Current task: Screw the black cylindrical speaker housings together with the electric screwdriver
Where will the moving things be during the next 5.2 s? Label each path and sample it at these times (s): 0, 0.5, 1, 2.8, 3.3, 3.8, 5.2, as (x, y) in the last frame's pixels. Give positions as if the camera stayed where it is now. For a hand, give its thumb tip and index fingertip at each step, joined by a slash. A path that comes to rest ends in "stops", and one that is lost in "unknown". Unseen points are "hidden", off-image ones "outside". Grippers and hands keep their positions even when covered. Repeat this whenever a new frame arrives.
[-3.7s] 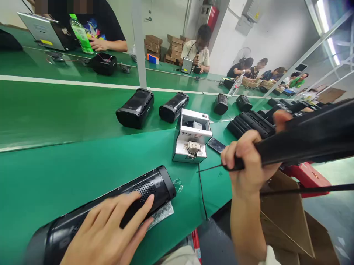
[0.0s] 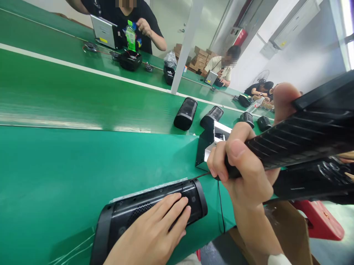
black electric screwdriver: (296, 137) (266, 146) hidden hidden (201, 127) (208, 134) hidden
black cylindrical speaker housing: (148, 217) (150, 215) (152, 217) (166, 209) (159, 209) (162, 202) (166, 207)
left hand: (184, 226)/(191, 208) (183, 227)/(190, 209) (187, 226)/(191, 208) (190, 219)/(196, 214) (184, 218)/(198, 212) (183, 216)/(194, 208) (191, 219)/(196, 210)
right hand: (226, 139)/(238, 146) (196, 159)/(219, 132) unknown

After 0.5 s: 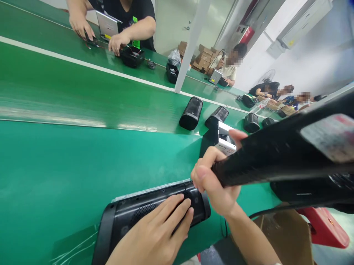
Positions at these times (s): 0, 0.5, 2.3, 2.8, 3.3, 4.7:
black electric screwdriver: (282, 151) hidden hidden (216, 129) (219, 136) hidden
black cylindrical speaker housing: (152, 215) (154, 217) (169, 209) (161, 209) (164, 202) (168, 207)
left hand: (185, 228)/(193, 210) (189, 228)/(193, 209) (192, 220)/(198, 215) (186, 219)/(200, 213) (185, 217)/(197, 209) (193, 220)/(198, 211)

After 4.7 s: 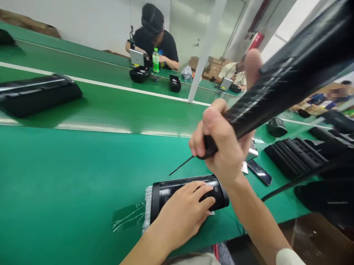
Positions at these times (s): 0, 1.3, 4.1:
black electric screwdriver: (277, 87) (175, 120) (281, 172)
black cylindrical speaker housing: (188, 197) (188, 196) (173, 191)
left hand: (210, 210)/(214, 203) (210, 207)/(216, 196) (193, 195)/(202, 177)
right hand: (201, 109)/(211, 127) (111, 185)/(149, 178) (239, 180)/(279, 149)

